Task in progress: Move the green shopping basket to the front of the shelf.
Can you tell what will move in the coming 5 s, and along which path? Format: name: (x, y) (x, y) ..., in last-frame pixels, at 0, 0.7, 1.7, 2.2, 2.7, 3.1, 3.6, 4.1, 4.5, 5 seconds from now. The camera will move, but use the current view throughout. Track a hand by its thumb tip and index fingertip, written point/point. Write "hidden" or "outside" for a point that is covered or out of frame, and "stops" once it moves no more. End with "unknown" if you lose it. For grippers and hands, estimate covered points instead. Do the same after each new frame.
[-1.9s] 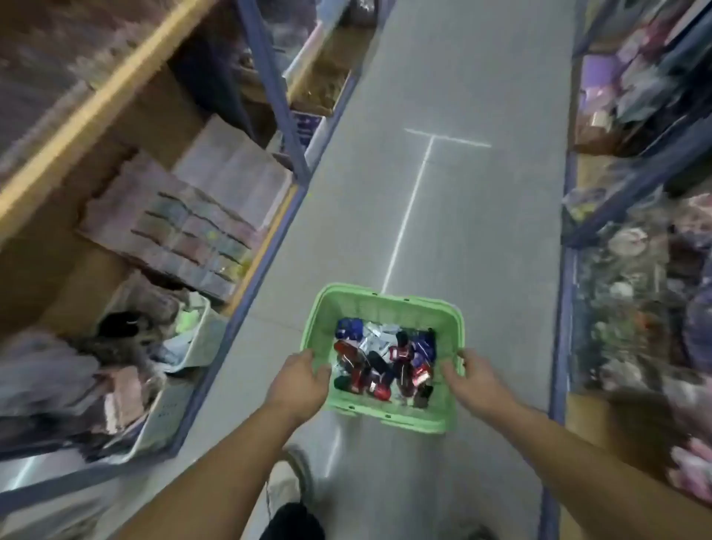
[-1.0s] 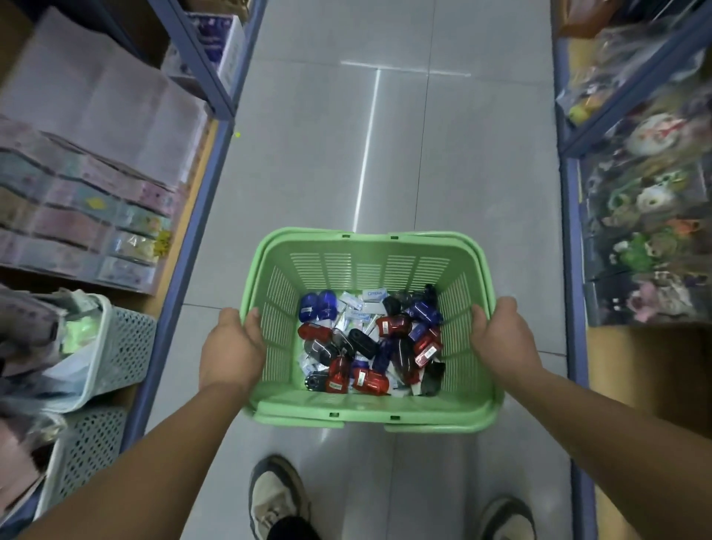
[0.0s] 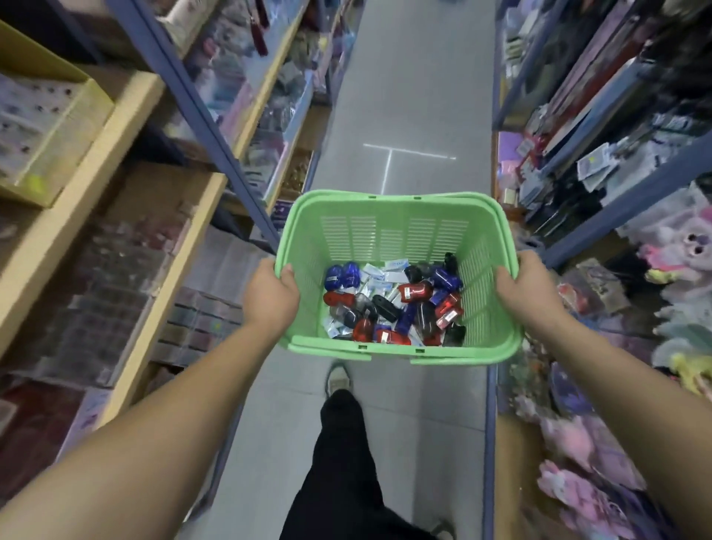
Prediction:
green shopping basket: (397, 281) (430, 74) outside outside outside outside outside outside outside outside
left hand: (285, 264)/(282, 276) (336, 58)/(330, 71) outside outside outside outside outside outside outside outside
right hand: (501, 268)/(509, 264) (518, 54)/(520, 54) outside outside outside outside outside outside outside outside

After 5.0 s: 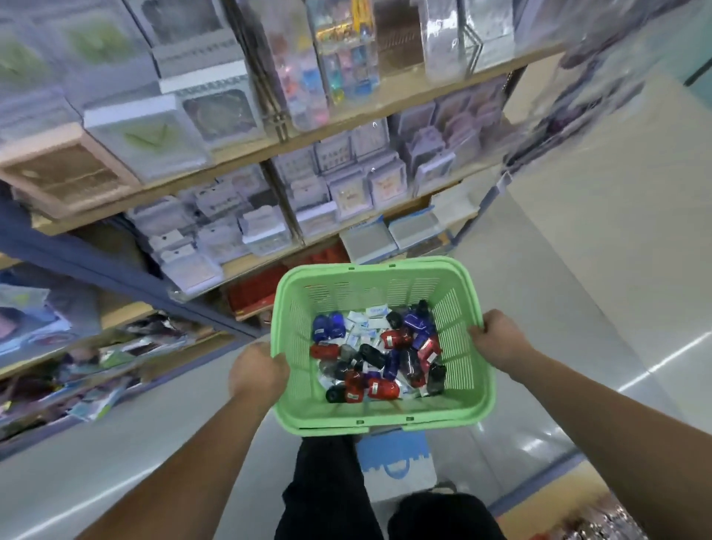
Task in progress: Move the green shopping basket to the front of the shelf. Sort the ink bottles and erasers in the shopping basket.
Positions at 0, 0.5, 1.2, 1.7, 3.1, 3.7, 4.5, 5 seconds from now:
green shopping basket: (380, 346) (409, 322) stops
left hand: (276, 355)/(273, 361) (342, 322)/(332, 329) (364, 301)/(361, 322) (363, 300)/(360, 281) (387, 324)/(390, 314) (389, 317)/(393, 313) (391, 321)/(391, 316) (402, 338)/(398, 317)
right hand: (473, 326)/(482, 334) (472, 303)/(483, 312) (452, 291)/(461, 299) (408, 313)/(413, 321) (404, 313)/(406, 304) (420, 308)/(416, 304) (409, 307)/(413, 299) (419, 311)/(419, 305)

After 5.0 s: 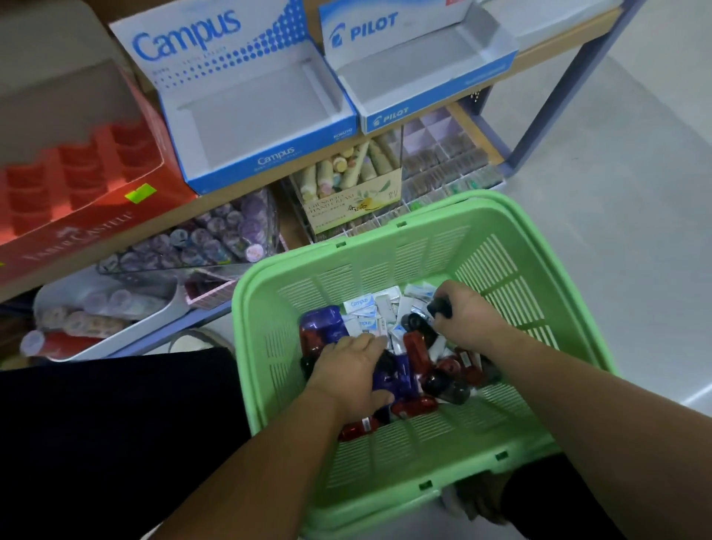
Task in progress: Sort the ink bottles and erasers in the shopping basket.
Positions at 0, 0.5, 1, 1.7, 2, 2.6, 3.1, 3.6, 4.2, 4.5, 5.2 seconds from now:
left hand: (393, 394)/(384, 335) (356, 397)/(339, 357) (389, 300)/(379, 317) (363, 307)/(360, 314) (389, 326)/(369, 297) (414, 314)/(408, 301) (403, 313)/(408, 281) (393, 314)/(377, 318) (397, 337)/(383, 307) (388, 314)/(387, 307) (368, 315)/(379, 303)
right hand: (437, 320)/(437, 303) (370, 328)/(375, 319) (440, 309)/(437, 303) (411, 315)/(424, 297) (412, 311)/(423, 283) (406, 309)/(408, 295) (444, 298)/(446, 265) (437, 321)/(450, 321) (440, 295)/(440, 279) (411, 324)/(419, 308) (399, 354)/(408, 338)

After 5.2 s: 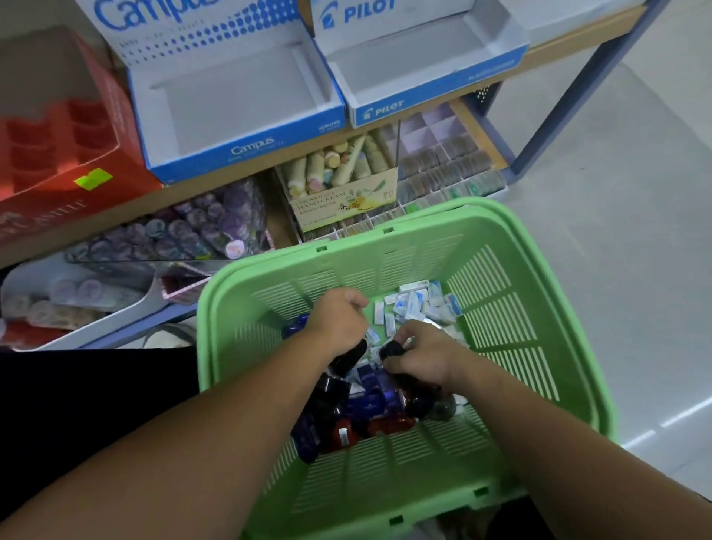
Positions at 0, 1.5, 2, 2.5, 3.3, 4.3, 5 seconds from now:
red ink bottle: hidden (451, 383) (449, 377) (456, 340) hidden hidden hidden
red ink bottle: hidden (429, 390) (422, 405) hidden hidden hidden hidden
left hand: (354, 321)/(367, 309) (442, 422)/(433, 389) (423, 428)/(422, 406) (461, 439)/(437, 424) (312, 378)/(324, 339) (369, 366)/(368, 341) (381, 383)/(382, 351)
right hand: (383, 365)/(394, 348) (467, 408)/(440, 377) (466, 412)/(438, 377) (468, 379)/(443, 331) (346, 437)/(315, 407) (382, 401)/(377, 329) (390, 391)/(383, 351)

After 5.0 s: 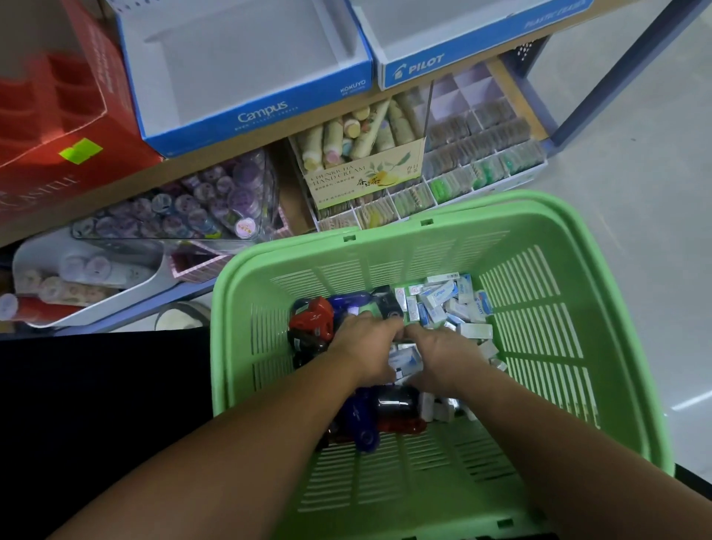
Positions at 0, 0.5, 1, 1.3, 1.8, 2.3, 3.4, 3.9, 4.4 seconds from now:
blue ink bottle: hidden hidden hidden (420, 353) (407, 330) (320, 317) stops
left hand: (397, 370)/(399, 337) (374, 361)/(383, 349) (412, 329)/(417, 316) (392, 354)/(406, 334) (397, 344)/(401, 317) (379, 360)/(394, 345) (379, 373)/(396, 367) (386, 371)/(398, 361) (426, 398)/(408, 359)
right hand: (406, 379)/(400, 337) (450, 313)/(449, 288) (458, 324)/(464, 297) (453, 351)/(446, 334) (426, 380)/(421, 348) (425, 403)/(409, 355) (432, 402)/(418, 373) (452, 336)/(458, 298) (452, 352)/(456, 320)

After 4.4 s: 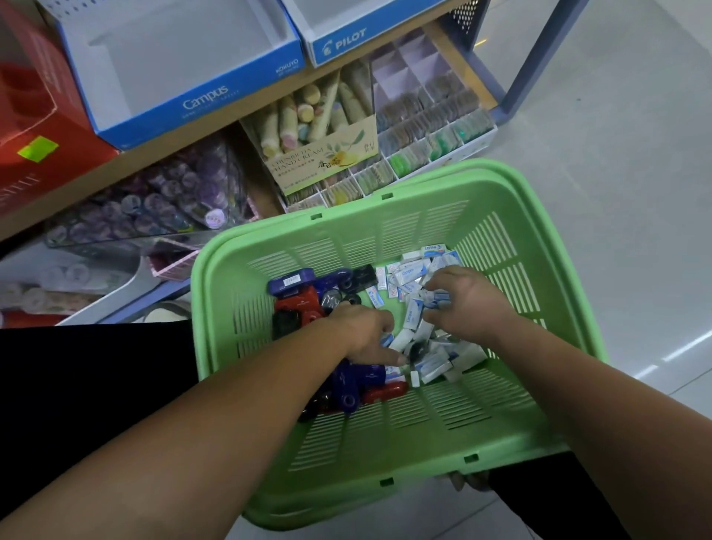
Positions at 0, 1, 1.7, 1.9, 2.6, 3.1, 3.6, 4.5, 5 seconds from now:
black ink bottle: (418, 351) (418, 351) (428, 268) (439, 254) hidden hidden hidden hidden hidden
left hand: (406, 360)/(388, 329) (398, 374)/(401, 352) (405, 310)/(395, 312) (421, 294)/(416, 283) (291, 307)/(316, 301) (321, 344)/(350, 334) (328, 347)/(356, 340) (332, 352)/(350, 346) (408, 385)/(397, 375)
right hand: (426, 314)/(428, 285) (424, 316)/(425, 289) (429, 278)/(436, 274) (437, 262)/(448, 263) (361, 337)/(362, 331) (389, 364)/(381, 334) (385, 374)/(381, 364) (374, 366)/(374, 353) (426, 292)/(432, 280)

